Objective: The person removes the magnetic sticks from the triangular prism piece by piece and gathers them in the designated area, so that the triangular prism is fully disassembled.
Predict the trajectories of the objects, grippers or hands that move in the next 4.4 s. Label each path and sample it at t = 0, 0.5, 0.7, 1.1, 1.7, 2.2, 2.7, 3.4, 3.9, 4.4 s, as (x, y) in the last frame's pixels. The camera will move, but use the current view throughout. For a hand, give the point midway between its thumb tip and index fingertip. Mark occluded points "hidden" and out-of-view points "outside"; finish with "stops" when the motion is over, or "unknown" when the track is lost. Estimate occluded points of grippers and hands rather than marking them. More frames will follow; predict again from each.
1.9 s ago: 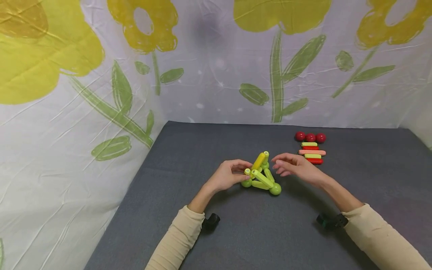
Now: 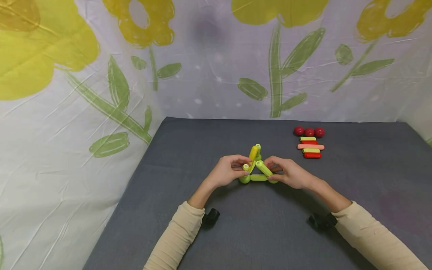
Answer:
long light green magnetic stick: (265, 170) (270, 164) (273, 159) (284, 159) (297, 162) (306, 163) (310, 162) (316, 160) stops
right hand: (260, 174) (262, 167) (264, 164) (274, 158) (289, 154) (303, 156) (307, 156) (312, 158) (314, 156) (317, 156)

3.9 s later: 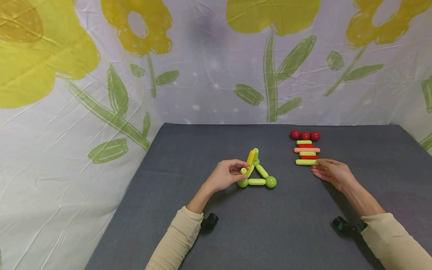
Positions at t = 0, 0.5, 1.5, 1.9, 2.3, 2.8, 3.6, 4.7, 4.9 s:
right hand: (310, 159) (313, 158) (300, 155) (289, 154) (276, 152) (261, 151) (248, 155) (250, 153) (253, 151)

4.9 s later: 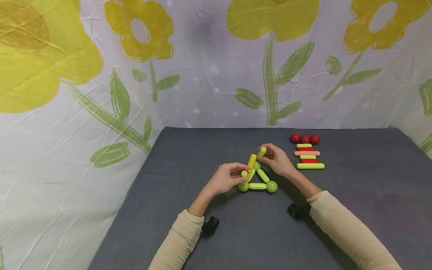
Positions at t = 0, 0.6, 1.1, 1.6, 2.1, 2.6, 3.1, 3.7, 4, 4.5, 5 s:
short light green magnetic stick: (261, 153) (270, 154) (284, 156) (299, 158) (310, 163) (309, 170) stops
right hand: (253, 154) (264, 150) (277, 150) (293, 154) (305, 158) (305, 165) (309, 168) (311, 170) stops

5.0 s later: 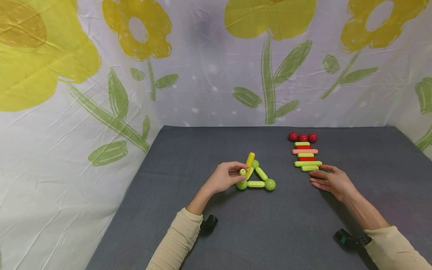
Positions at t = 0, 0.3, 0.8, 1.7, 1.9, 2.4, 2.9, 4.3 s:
right hand: (311, 166) (303, 164) (284, 163) (258, 159) (254, 159) (244, 159) (242, 160) (251, 152)

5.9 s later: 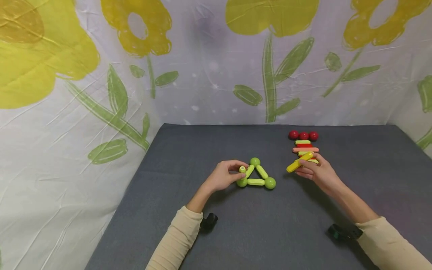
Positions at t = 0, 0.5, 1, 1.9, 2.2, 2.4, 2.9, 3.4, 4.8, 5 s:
long yellow magnetic stick: (300, 163) (307, 164) (310, 169) (316, 171) stops
right hand: (294, 157) (300, 161) (306, 165) (313, 168) (315, 165) (314, 164) (307, 166) (298, 163) (243, 164) (238, 168)

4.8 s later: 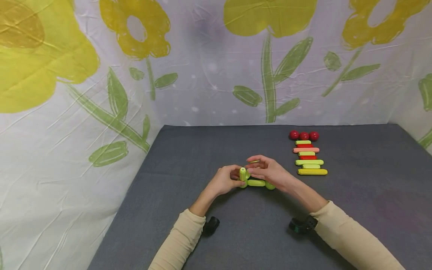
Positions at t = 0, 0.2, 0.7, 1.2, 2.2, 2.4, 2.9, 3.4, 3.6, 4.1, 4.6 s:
short light green magnetic stick: (243, 174) (243, 174) (244, 174) (245, 171) (282, 170) (288, 170) (302, 173) (308, 177) (311, 177) stops
right hand: (243, 164) (238, 169) (236, 172) (239, 167) (276, 164) (282, 165) (298, 167) (305, 173) (307, 174) (312, 176) (315, 174)

